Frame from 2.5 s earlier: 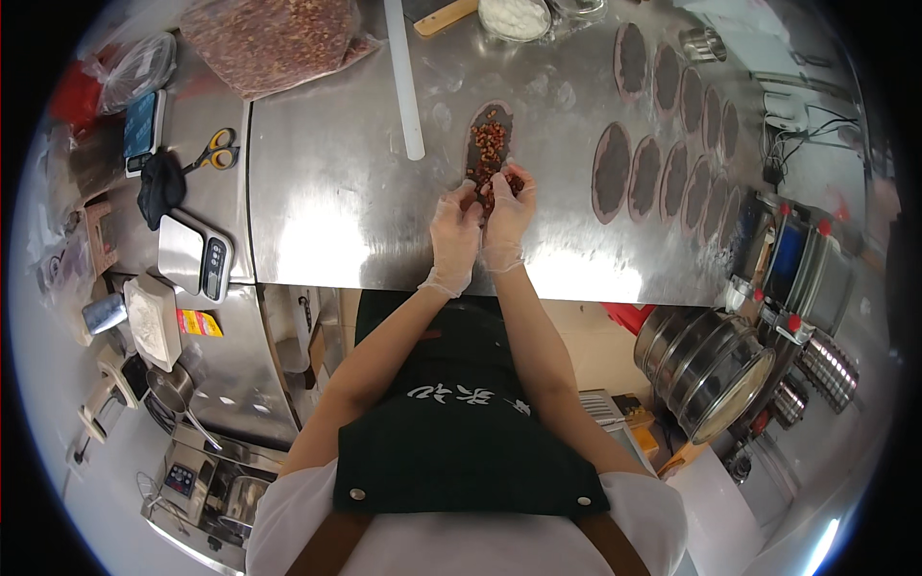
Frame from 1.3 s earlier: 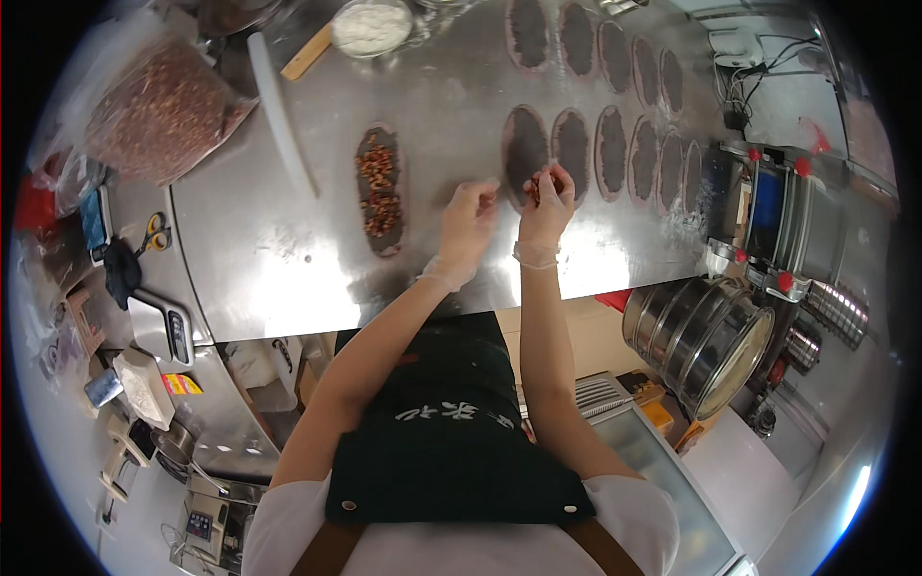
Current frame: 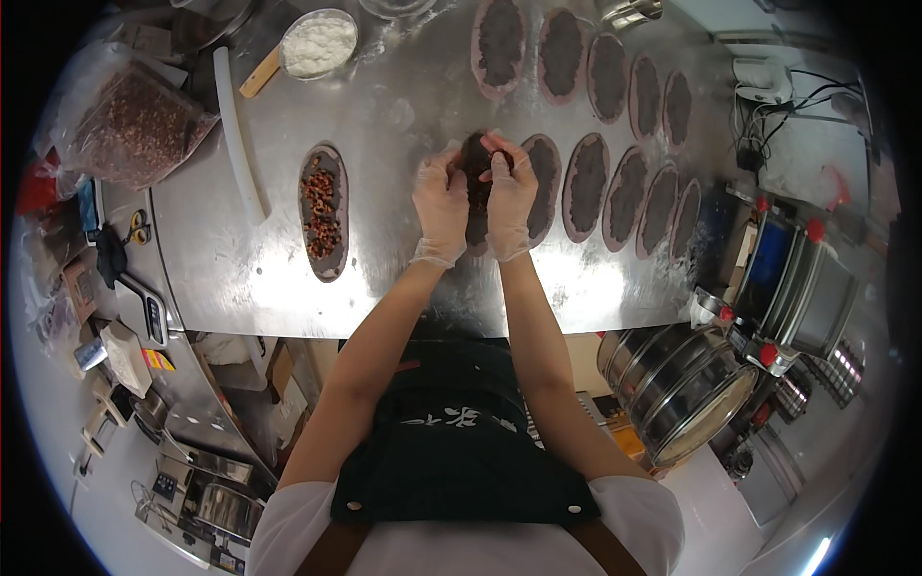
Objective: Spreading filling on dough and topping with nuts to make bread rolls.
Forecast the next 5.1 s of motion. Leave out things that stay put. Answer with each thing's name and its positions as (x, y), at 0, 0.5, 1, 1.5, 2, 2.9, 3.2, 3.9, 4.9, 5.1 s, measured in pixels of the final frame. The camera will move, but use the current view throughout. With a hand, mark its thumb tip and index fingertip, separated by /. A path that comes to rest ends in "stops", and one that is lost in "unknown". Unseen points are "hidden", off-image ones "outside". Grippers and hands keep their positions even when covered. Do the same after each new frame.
handful of chopped nuts: (486, 170) (485, 176) (487, 178) (483, 182) stops
left hand: (459, 175)/(458, 151) (452, 156)/(456, 145) (452, 165)/(460, 142) (474, 232)/(469, 199) (444, 185)/(440, 166) (472, 226)/(472, 223) (309, 194)/(298, 188) (67, 126)/(66, 120) (76, 201)/(73, 203) (90, 221)/(87, 224)
right hand: (498, 155)/(495, 139) (503, 150)/(498, 134) (514, 168)/(509, 150) (524, 207)/(505, 186) (524, 188)/(524, 170) (508, 208)/(506, 197) (491, 160)/(486, 151) (113, 104)/(112, 88) (111, 118)/(107, 106) (111, 96)/(110, 87)

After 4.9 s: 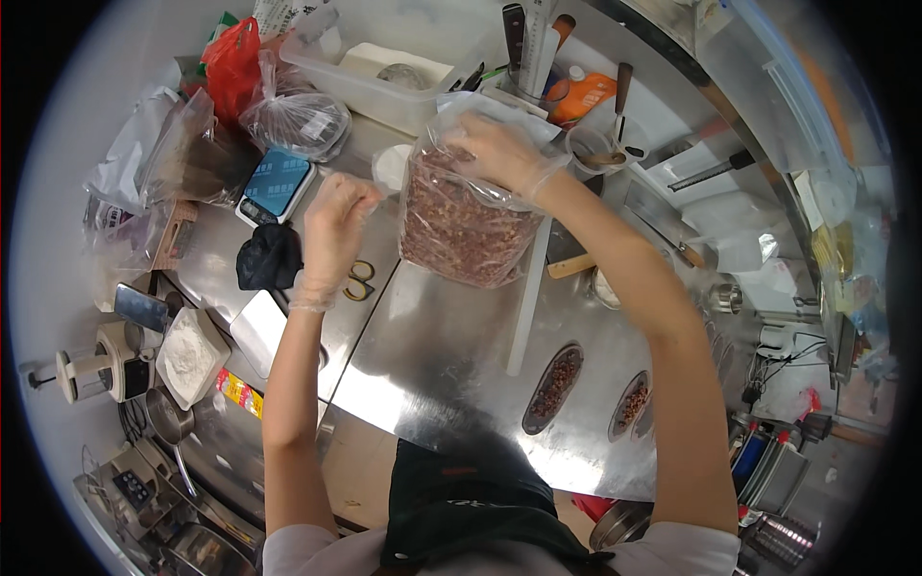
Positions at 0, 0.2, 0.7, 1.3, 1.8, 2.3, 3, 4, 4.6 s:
handful of chopped nuts: hidden hidden (553, 122) (672, 332) (664, 323) (669, 310) (667, 327) (686, 347) (688, 329)
left hand: (373, 201)/(370, 199) (356, 235)/(351, 234) (408, 252)/(410, 249) (655, 335)/(661, 327) (653, 327)/(663, 312) (664, 305)/(673, 292) (651, 333)/(659, 320) (663, 337)/(671, 324) (684, 330)/(693, 314)
right hand: (455, 169)/(450, 147) (471, 149)/(469, 135) (558, 99)/(546, 108) (683, 320)/(674, 324) (674, 320)/(671, 318) (681, 299)/(679, 301) (671, 325)/(668, 325) (694, 340)/(689, 338) (694, 323)/(693, 321)

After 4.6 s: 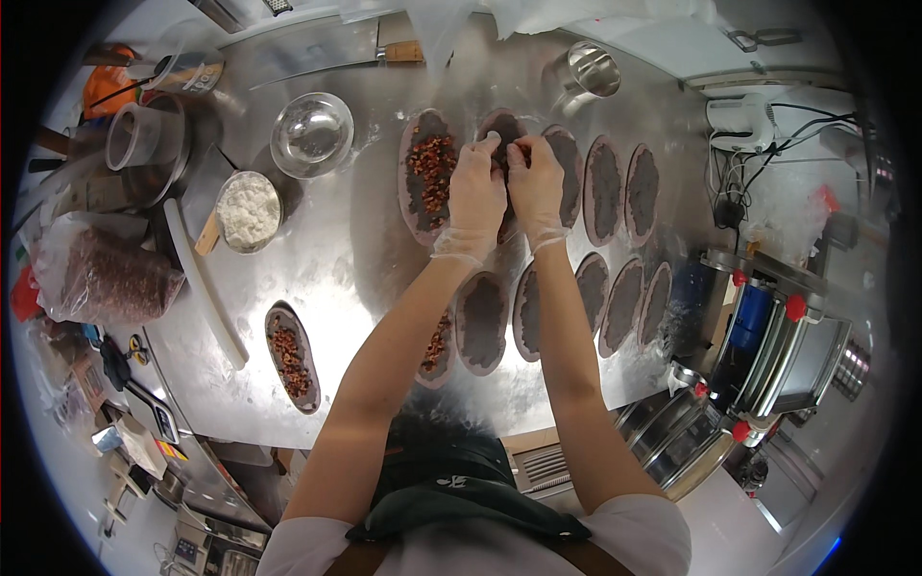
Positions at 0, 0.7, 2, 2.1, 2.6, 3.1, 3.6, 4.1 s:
handful of chopped nuts: (511, 161) (516, 180) (536, 215) (530, 213) hidden hidden hidden hidden
left hand: (497, 169)/(497, 137) (483, 182)/(488, 151) (500, 221)/(501, 209) (490, 210)/(490, 199) (470, 235)/(471, 220) (420, 168)/(410, 149) (409, 139)/(409, 122) (424, 152)/(410, 134)
right hand: (518, 148)/(519, 143) (529, 171)/(526, 164) (548, 207)/(548, 199) (543, 205)/(543, 198) (540, 169)/(539, 157) (455, 153)/(458, 145) (441, 129)/(441, 120) (456, 147)/(452, 140)

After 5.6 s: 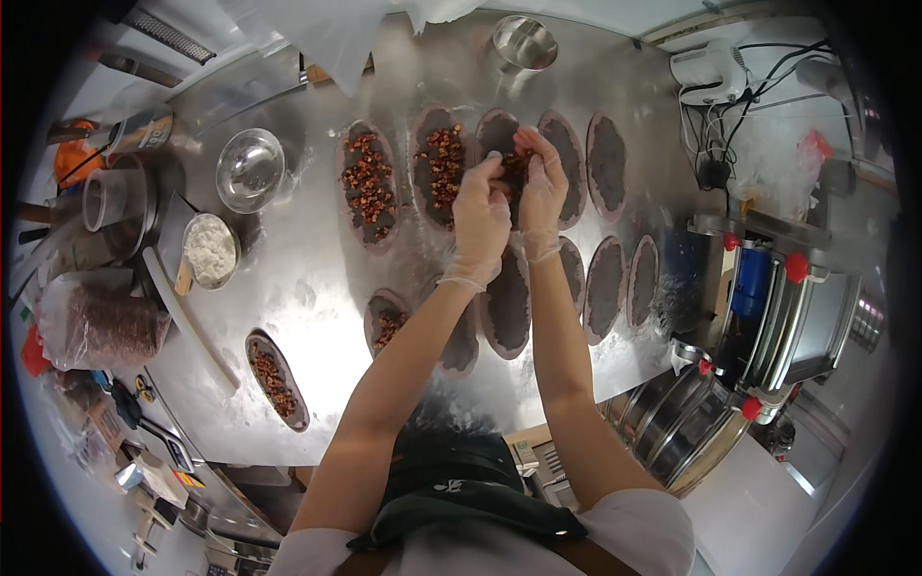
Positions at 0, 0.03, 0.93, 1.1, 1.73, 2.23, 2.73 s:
handful of chopped nuts: (516, 168) (514, 166) (514, 152) (509, 148) (507, 156) stops
left hand: (498, 192)/(497, 160) (496, 188)/(492, 158) (504, 161)/(506, 146) (483, 151)/(486, 137) (423, 215)/(426, 202) (359, 339)/(358, 331) (353, 385)/(349, 379)
right hand: (537, 156)/(530, 133) (536, 153)/(528, 130) (532, 150)/(520, 126) (537, 154)/(529, 128) (485, 205)/(484, 182) (530, 181)/(533, 176) (526, 160)/(523, 154)

